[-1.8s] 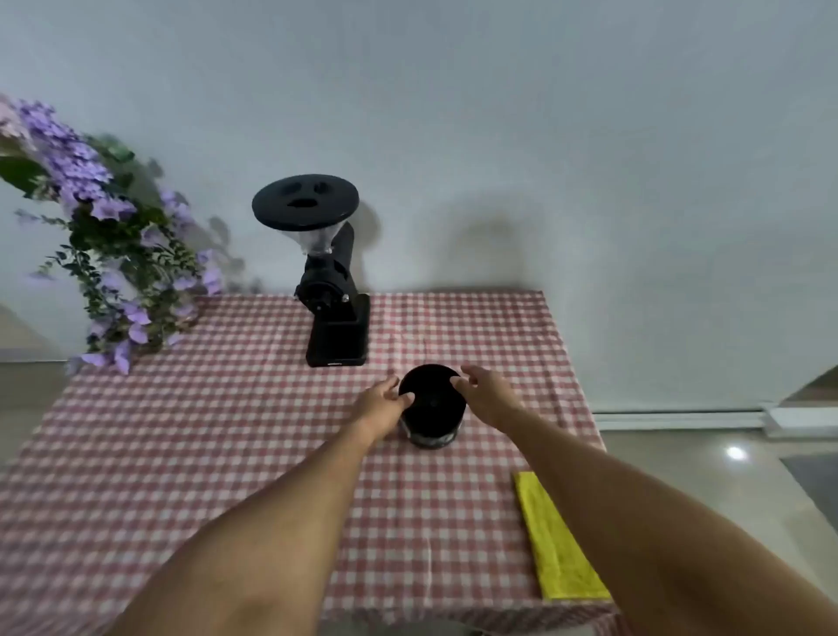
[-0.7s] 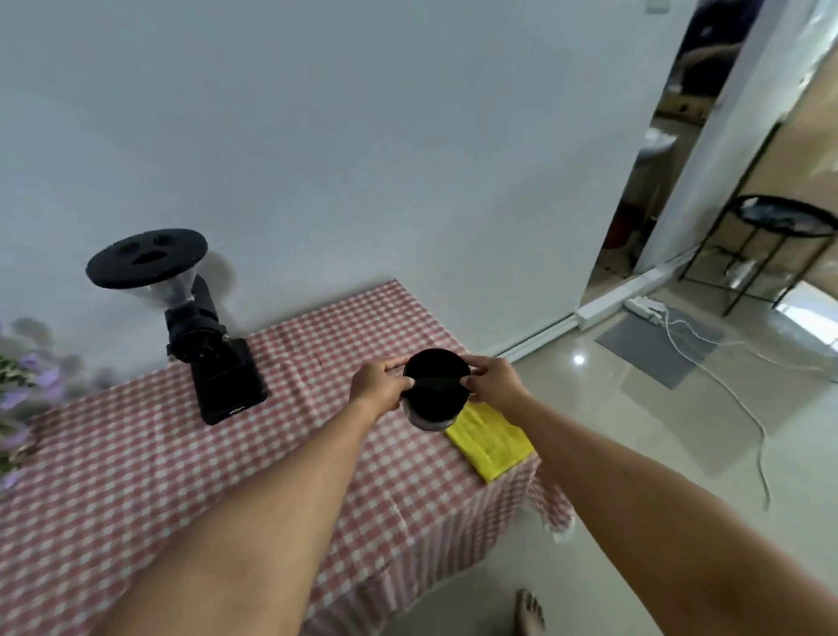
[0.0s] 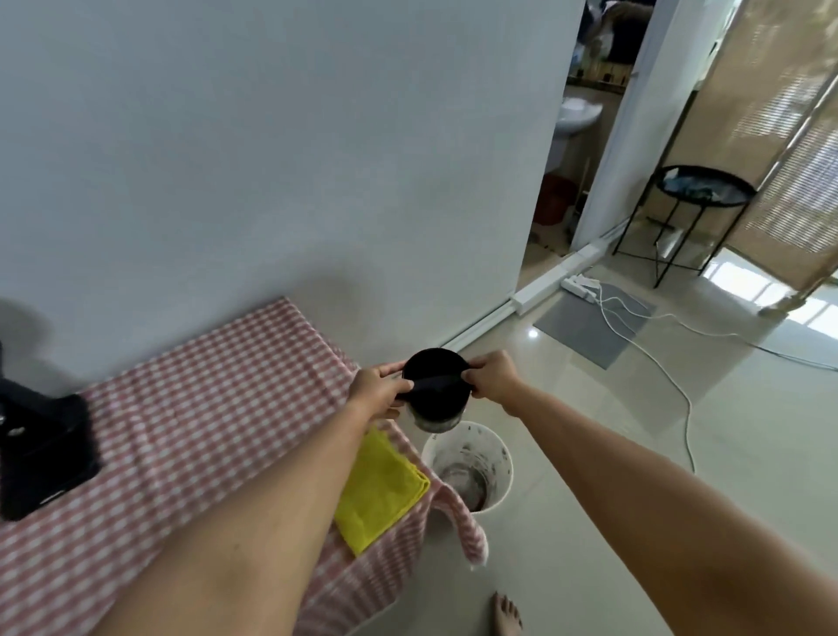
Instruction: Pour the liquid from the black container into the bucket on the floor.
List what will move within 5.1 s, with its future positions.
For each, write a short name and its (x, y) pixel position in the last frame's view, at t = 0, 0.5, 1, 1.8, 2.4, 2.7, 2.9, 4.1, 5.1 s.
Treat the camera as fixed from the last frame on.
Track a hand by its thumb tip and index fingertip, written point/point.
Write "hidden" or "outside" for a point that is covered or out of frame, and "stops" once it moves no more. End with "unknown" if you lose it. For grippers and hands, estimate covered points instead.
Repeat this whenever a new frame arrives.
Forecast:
black cylindrical container: (436, 388) (491, 349) (490, 366) (482, 445) (470, 443) (471, 444) (467, 441) (496, 391) (377, 395)
left hand: (406, 392)/(408, 368) (474, 326)/(464, 336) (483, 356)/(478, 356) (483, 438)/(470, 431) (483, 456)/(463, 431) (482, 468)/(470, 433) (480, 470)/(474, 434) (490, 370)/(487, 387) (379, 375)/(369, 341)
right hand: (472, 381)/(462, 382) (518, 334)/(504, 328) (506, 350)/(496, 343) (501, 435)/(494, 428) (505, 463)/(503, 438) (504, 465)/(503, 439) (504, 468)/(503, 439) (508, 375)/(500, 368) (372, 346)/(366, 342)

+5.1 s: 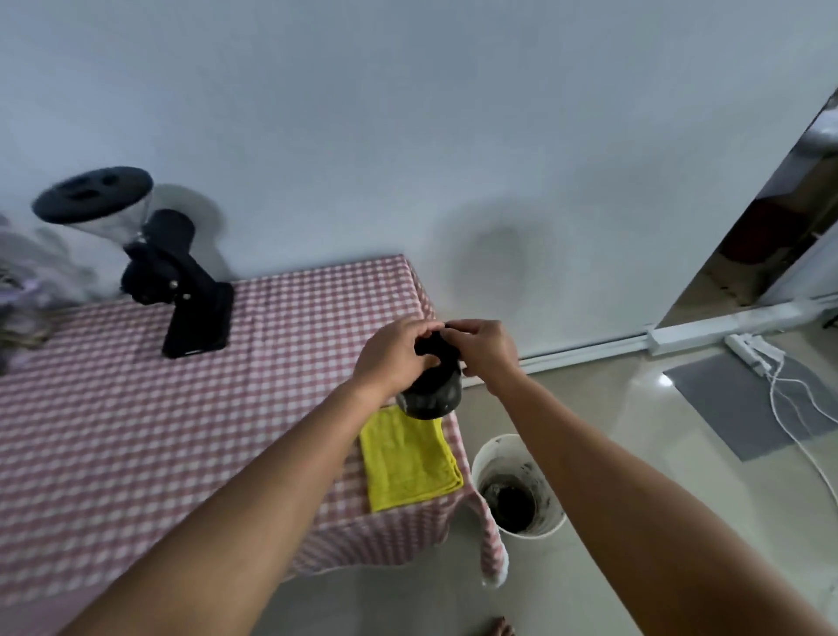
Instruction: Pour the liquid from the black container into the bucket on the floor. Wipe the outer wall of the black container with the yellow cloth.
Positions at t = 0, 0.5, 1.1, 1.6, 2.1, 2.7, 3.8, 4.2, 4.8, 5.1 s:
black cylindrical container: (429, 380) (340, 398) (328, 410) (308, 415) (305, 421) (318, 401) (312, 391) (320, 383) (319, 406) (329, 412)
yellow cloth: (407, 455) (407, 455) (397, 454) (383, 444) (322, 392) (326, 359) (316, 365) (332, 357) (330, 386) (354, 398)
left hand: (437, 362)/(441, 325) (331, 384)/(333, 363) (316, 408)/(316, 384) (298, 377)/(302, 389) (293, 393)/(296, 393) (306, 384)/(310, 372) (304, 357)/(301, 355) (312, 359)/(311, 351) (321, 400)/(316, 382) (319, 417)/(315, 393)
right hand: (441, 331)/(439, 325) (357, 338)/(363, 360) (398, 432)/(425, 403) (395, 419)/(401, 419) (318, 401)/(317, 389) (328, 348)/(322, 371) (323, 350)/(321, 342) (337, 338)/(335, 338) (332, 382)/(335, 367) (358, 383)/(358, 376)

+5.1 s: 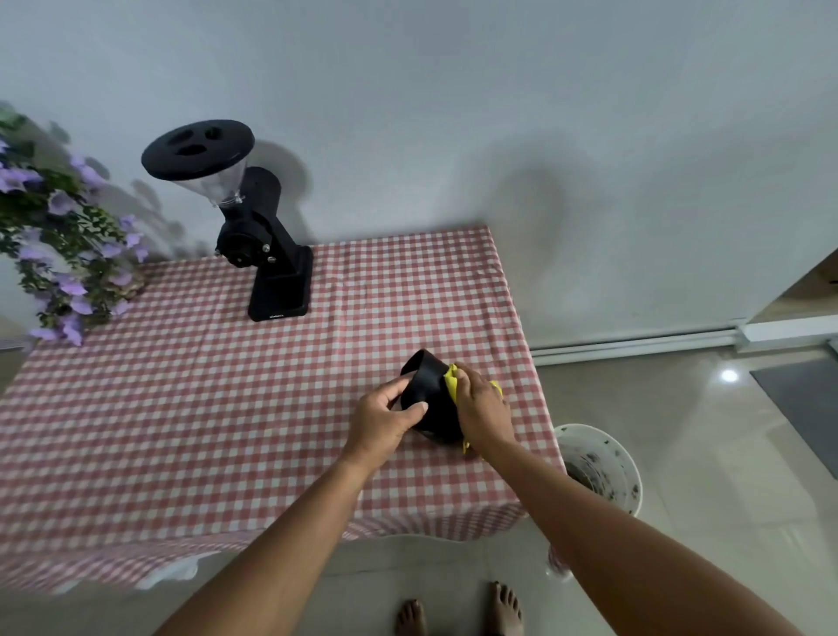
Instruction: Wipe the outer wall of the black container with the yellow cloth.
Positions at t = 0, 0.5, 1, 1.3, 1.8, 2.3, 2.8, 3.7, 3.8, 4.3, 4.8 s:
black cylindrical container: (431, 397) (420, 410) (408, 380) (407, 385) (416, 381) (408, 386) (421, 389) (410, 395) (407, 396) (404, 404) (402, 415)
yellow cloth: (454, 384) (454, 388) (439, 378) (448, 378) (434, 376) (427, 378) (444, 374) (435, 370) (430, 371) (431, 379) (467, 395)
left hand: (423, 402)/(415, 375) (409, 385)/(407, 389) (399, 396)/(401, 392) (403, 403)/(406, 403) (403, 396)/(402, 380) (397, 367)/(393, 347) (401, 373)/(400, 357) (386, 384)/(393, 362) (383, 385)/(393, 363) (393, 375)/(385, 356) (387, 401)/(389, 374)
right hand: (462, 370)/(457, 360) (459, 380)/(446, 378) (449, 379)/(442, 365) (438, 385)/(438, 356) (437, 364)/(435, 343) (430, 369)/(428, 349) (451, 365)/(453, 350) (440, 365)/(436, 363) (436, 366)/(431, 362) (438, 371)/(428, 376) (424, 370)/(417, 371)

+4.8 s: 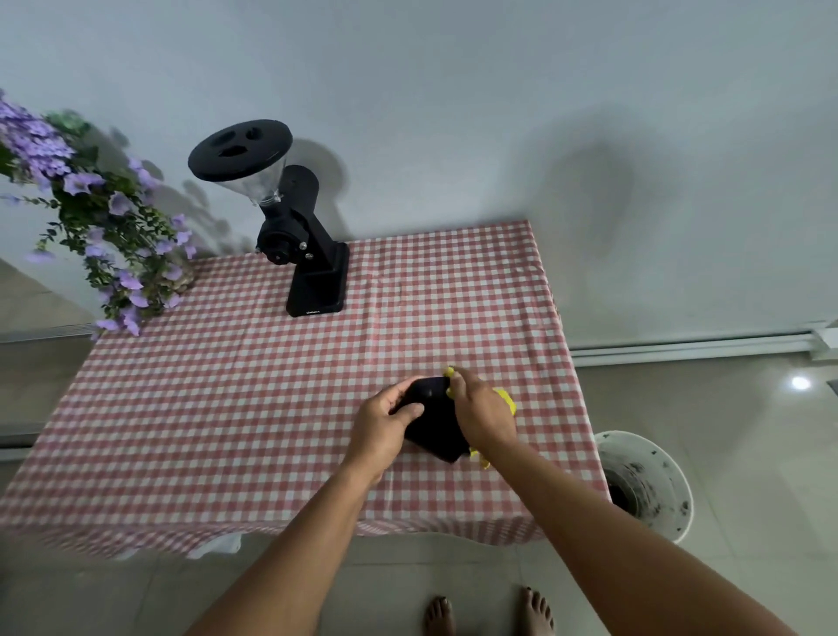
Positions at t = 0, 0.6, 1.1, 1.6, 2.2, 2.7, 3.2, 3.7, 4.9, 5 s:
black cylindrical container: (433, 418) (436, 406) (431, 408) (418, 399) (431, 420) (439, 423) (422, 420) (436, 421) (425, 434) (427, 429)
yellow cloth: (501, 400) (474, 437) (471, 378) (457, 372) (453, 382) (466, 384) (463, 390) (457, 379) (424, 393) (438, 388)
left hand: (418, 403)/(420, 375) (414, 406)/(407, 377) (420, 407)/(410, 391) (420, 418)/(413, 392) (412, 390)/(426, 405) (418, 418)/(417, 412) (404, 425)/(408, 401) (406, 415)/(412, 392) (406, 435)/(408, 413) (406, 440)/(408, 416)
right hand: (457, 373)/(450, 373) (478, 369)/(492, 356) (482, 343)/(475, 341) (439, 377)/(442, 360) (454, 384)/(451, 368) (473, 383)/(463, 402) (452, 387)/(441, 388) (466, 363)/(452, 377) (416, 390)/(413, 383) (432, 373)/(430, 389)

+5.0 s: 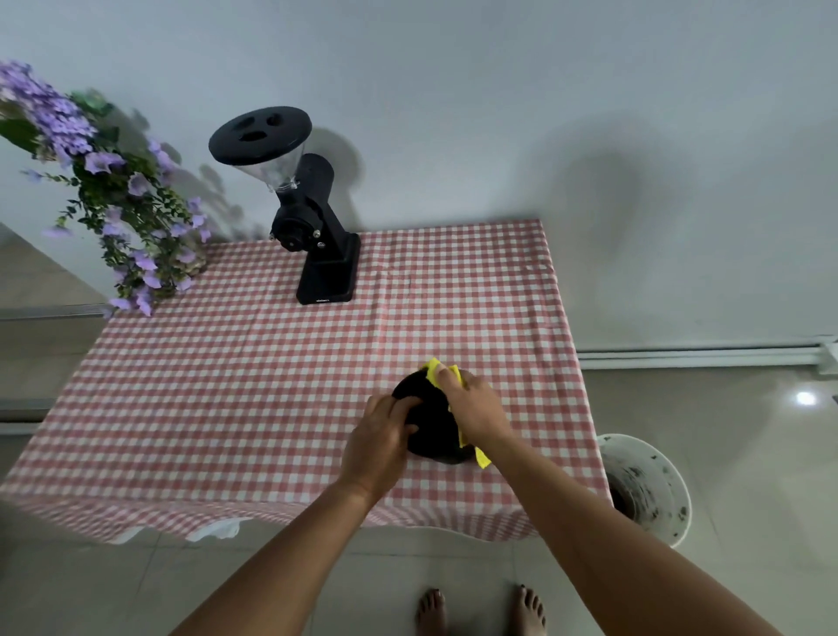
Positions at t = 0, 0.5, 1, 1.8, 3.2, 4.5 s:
black cylindrical container: (432, 418) (429, 410) (433, 400) (438, 359) (443, 360) (429, 315)
yellow cloth: (445, 378) (450, 382) (461, 376) (483, 354) (423, 306) (481, 373)
left hand: (410, 428)/(414, 405) (411, 417)/(409, 395) (427, 398)/(419, 375) (421, 331)/(430, 313) (438, 330)/(433, 327) (420, 307)/(402, 297)
right hand: (440, 363)/(437, 379) (439, 389)/(456, 355) (462, 397)/(468, 364) (471, 322)/(446, 301) (442, 308)/(421, 285) (480, 321)/(483, 337)

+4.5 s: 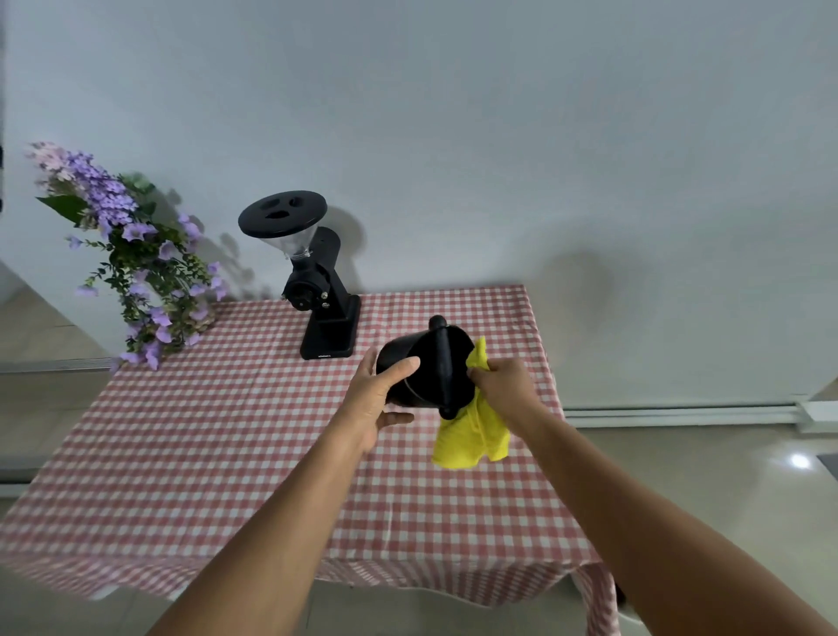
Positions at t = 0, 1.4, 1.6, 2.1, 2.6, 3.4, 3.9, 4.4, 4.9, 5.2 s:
black cylindrical container: (427, 368) (419, 368) (416, 374) (414, 370) (424, 341) (435, 375) (441, 381) (432, 379) (382, 365) (384, 364)
yellow cloth: (474, 422) (432, 386) (424, 372) (454, 368) (458, 368) (452, 348) (461, 356) (445, 352) (421, 365) (418, 365)
left hand: (420, 360)/(402, 352) (409, 359)/(422, 372) (402, 361)/(416, 374) (405, 357)/(412, 363) (418, 341)/(421, 346) (429, 360)/(428, 365) (439, 369)/(429, 372) (429, 364)/(428, 367) (375, 355)/(384, 362) (372, 348)/(384, 356)
right hand: (472, 375)/(475, 389) (427, 375)/(422, 354) (430, 380)/(413, 366) (448, 348)/(444, 330) (471, 344)/(463, 356) (456, 338)/(452, 309) (470, 344)/(464, 318) (451, 348)/(445, 313) (429, 349)/(424, 351) (427, 355)/(436, 336)

